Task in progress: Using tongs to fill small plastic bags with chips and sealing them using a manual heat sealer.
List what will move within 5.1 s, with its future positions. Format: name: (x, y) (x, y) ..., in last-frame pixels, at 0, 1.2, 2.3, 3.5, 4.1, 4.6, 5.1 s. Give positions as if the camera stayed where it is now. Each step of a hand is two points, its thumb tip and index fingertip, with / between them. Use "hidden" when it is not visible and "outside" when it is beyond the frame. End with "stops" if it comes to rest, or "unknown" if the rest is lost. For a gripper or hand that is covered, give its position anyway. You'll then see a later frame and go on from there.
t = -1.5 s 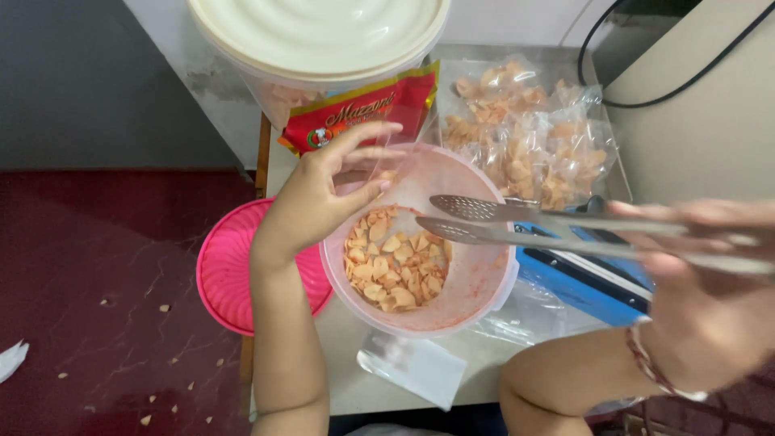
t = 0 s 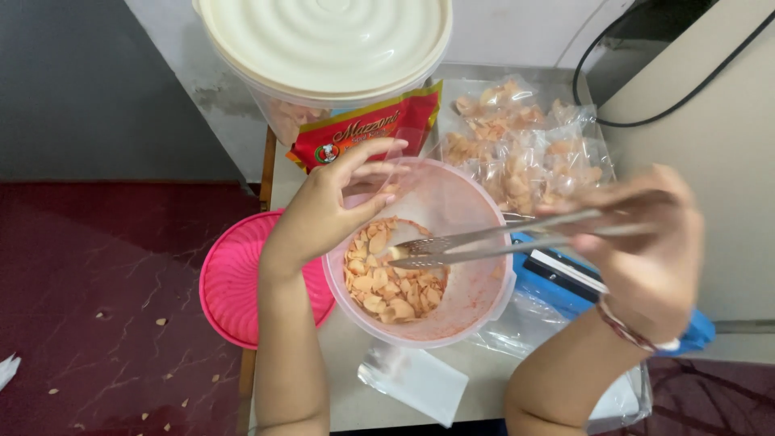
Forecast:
metal tongs: (533, 237) (681, 208) (452, 249) (430, 280) (468, 275) (483, 244) (438, 270)
small clear plastic bag: (385, 176) (398, 161) (395, 146) (398, 134) (395, 136) (395, 138) (397, 142)
small bunch of orange chips: (390, 254) (398, 186) (398, 171) (390, 170) stops
left hand: (392, 199)/(404, 148) (391, 165)/(402, 116) (406, 155)/(385, 88) (419, 161)/(387, 95) (415, 157)/(381, 95) (416, 159)/(382, 96) (416, 162)/(384, 101)
right hand: (570, 235)/(597, 205) outside (447, 270)/(445, 207) (452, 285)/(432, 264) (478, 288)/(462, 271) (467, 269)/(471, 228) (478, 273)/(440, 258)

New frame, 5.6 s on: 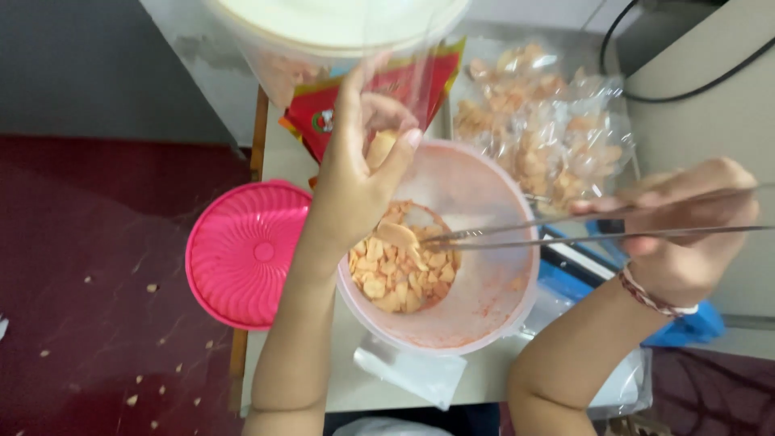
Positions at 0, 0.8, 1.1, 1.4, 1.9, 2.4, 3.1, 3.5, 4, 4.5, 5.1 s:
metal tongs: (593, 226) (694, 242) (721, 250) (753, 234) (753, 219) (752, 212) (496, 256) (534, 287) stops
small clear plastic bag: (394, 115) (440, 191) (452, 202) (458, 196) (463, 212) (435, 155) (407, 154) (457, 185) (485, 207) (498, 217) (489, 238)
large orange chip: (400, 240) (510, 201) (521, 217) (517, 215) (520, 266) (440, 133) (405, 140) (447, 156) (479, 192) (497, 202) (485, 224)
small bunch of orange chips: (383, 148) (411, 197) (423, 207) hidden hidden hidden (412, 191) (462, 211) hidden hidden hidden
left hand: (415, 131)/(384, 57) (446, 216)/(476, 161) (447, 212)/(485, 179) (450, 209)/(490, 174) (433, 220)/(496, 198) (457, 188)/(458, 125) (425, 150)/(405, 132) (471, 174)/(470, 126) (501, 180)/(518, 161) (524, 199)/(526, 184) (501, 178)/(511, 169)
right hand: (629, 243)/(631, 203) outside outside outside outside outside (493, 265)/(479, 191) (500, 207)/(519, 163) (509, 207)/(531, 171) (537, 194)/(536, 199) (539, 187)/(546, 173)

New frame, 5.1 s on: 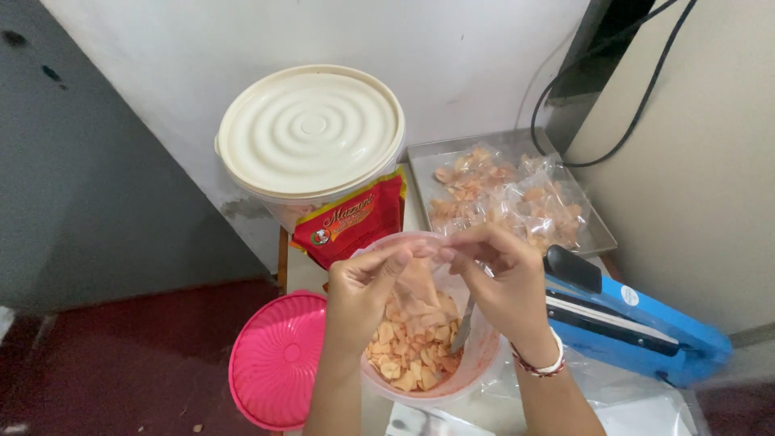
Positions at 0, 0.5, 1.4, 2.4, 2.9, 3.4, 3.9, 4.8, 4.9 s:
small clear plastic bag: (423, 291) (401, 282) (410, 288) (406, 368) outside (569, 353) (568, 349) (561, 342) (562, 345)
blue heat sealer: (627, 322) (627, 322) (627, 322) (627, 322) (627, 322) (627, 322) (601, 327) stops
large orange chip: (417, 281) (395, 272) (404, 282) (399, 344) (575, 423) hidden hidden hidden hidden
small bunch of orange chips: hidden hidden hidden hidden outside (569, 374) (568, 362) stops
left hand: (412, 248)/(422, 241) (375, 239)/(386, 229) (401, 255)/(415, 248) (391, 338)/(395, 328) (576, 423)/(556, 384) (564, 326)/(532, 320) (561, 320)/(532, 317) (562, 330)/(530, 330) (560, 329)/(530, 329)
right hand: (449, 249)/(450, 239) (426, 265)/(426, 271) (428, 260)/(432, 262) (518, 240)/(515, 210) outside (614, 225)/(604, 218) (573, 244)/(562, 242) (567, 247)/(568, 242) (569, 246)/(568, 242)

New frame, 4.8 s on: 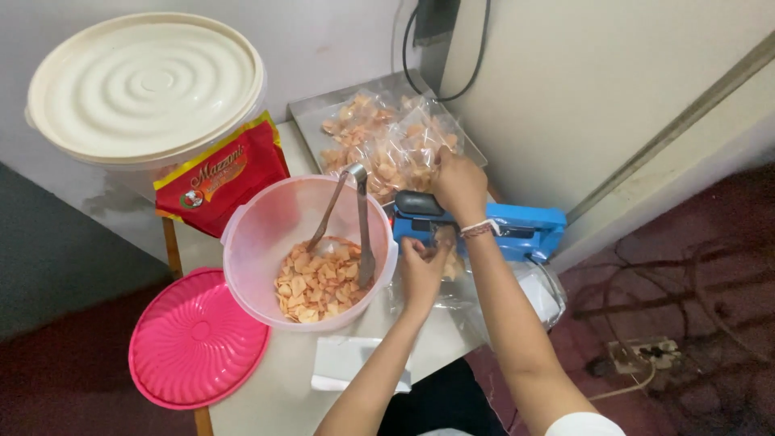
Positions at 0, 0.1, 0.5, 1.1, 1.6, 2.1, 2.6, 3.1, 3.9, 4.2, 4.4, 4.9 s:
small clear plastic bag: (448, 252) (450, 255) (449, 254) (450, 257) (455, 260) (472, 347) (397, 402) (383, 417) (382, 417) (389, 410) (384, 407) (395, 409)
large orange chip: hidden hidden hidden hidden (449, 254) (473, 346) (389, 401) (376, 415) (373, 418) hidden hidden hidden
small bunch of orange chips: (452, 266) (453, 268) (452, 269) (453, 271) (454, 279) (470, 370) (399, 424) outside outside (391, 433) hidden hidden
left hand: (447, 241)/(423, 249) (446, 241)/(423, 249) (450, 246)/(425, 249) (450, 250)/(425, 245) (455, 268)/(426, 251) (442, 406)/(401, 351) (375, 388)/(383, 375) (364, 389)/(373, 377) (360, 400)/(376, 392) (375, 402)/(386, 392) (391, 407)/(381, 388) (383, 394)/(384, 393)
right hand: (439, 168)/(440, 165) (440, 167)/(440, 165) (438, 160)/(438, 162) (446, 146)/(444, 146) (500, 231)/(497, 227) (493, 320)/(494, 320) (410, 370)/(412, 370) (397, 384)/(371, 382) (407, 395)/(407, 387) (404, 385)/(407, 384) (406, 379)/(403, 384) (400, 390)/(400, 389)

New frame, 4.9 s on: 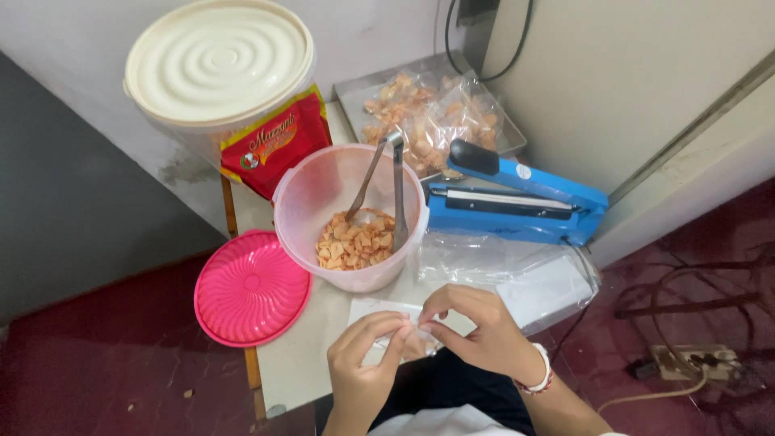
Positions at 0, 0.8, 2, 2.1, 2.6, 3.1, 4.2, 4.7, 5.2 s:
small clear plastic bag: (415, 338) (407, 329) (470, 113) (470, 113) hidden hidden hidden hidden hidden
small clear plastic bag: hidden hidden (392, 321) (392, 321) (380, 316) (372, 320) (307, 200) (299, 159) (302, 164)
left hand: (405, 321)/(406, 321) (390, 327)/(393, 316) (391, 343)/(388, 320) (390, 345)/(388, 325) (380, 339)/(379, 321) (344, 335)/(348, 348) (294, 211)/(286, 209) (306, 172)/(303, 167) (315, 197)/(294, 138)
right hand: (420, 318)/(421, 319) (429, 302)/(428, 305) (520, 61)/(520, 60) (527, 65)/(527, 67) (401, 338)/(394, 321) (401, 327)/(395, 322) (349, 214)/(342, 207) (331, 180)/(314, 162) (338, 197)/(328, 189)

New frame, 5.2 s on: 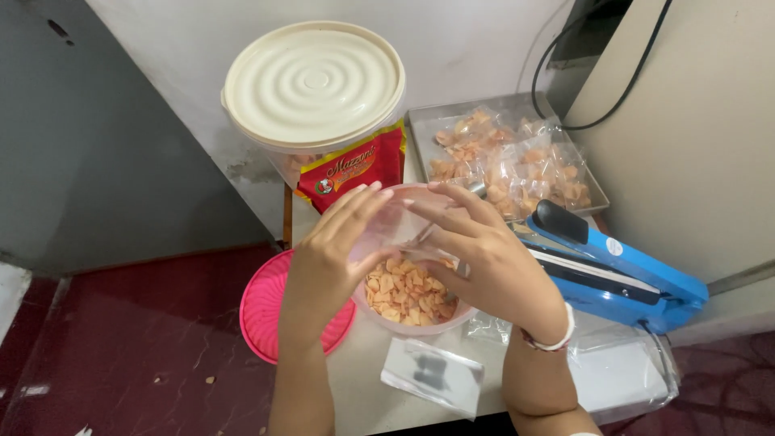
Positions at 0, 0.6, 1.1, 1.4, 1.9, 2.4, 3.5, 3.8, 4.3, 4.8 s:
metal tongs: (454, 224) (454, 224) (454, 224) (454, 224) (454, 224) (454, 224) (454, 224) (454, 224) (447, 234) (439, 251)
small clear plastic bag: (397, 228) (404, 233) (403, 239) (402, 239) (408, 249) (403, 247) (418, 249) (406, 227) (383, 210) (379, 203)
left hand: (395, 253)/(390, 195) (401, 248)/(401, 209) (390, 264)/(393, 216) (391, 259)/(396, 218) (386, 274)/(391, 232) (387, 264)/(388, 221) (418, 266)/(428, 212) (406, 254)/(403, 196) (394, 229)/(380, 180) (392, 222)/(381, 181)
right hand: (421, 261)/(414, 252) (435, 275)/(409, 250) (444, 280)/(419, 259) (440, 288)/(408, 251) (451, 297)/(421, 244) (447, 303)/(416, 252) (442, 301)/(414, 267) (469, 253)/(450, 225) (445, 243)/(427, 188) (429, 262)/(422, 228)

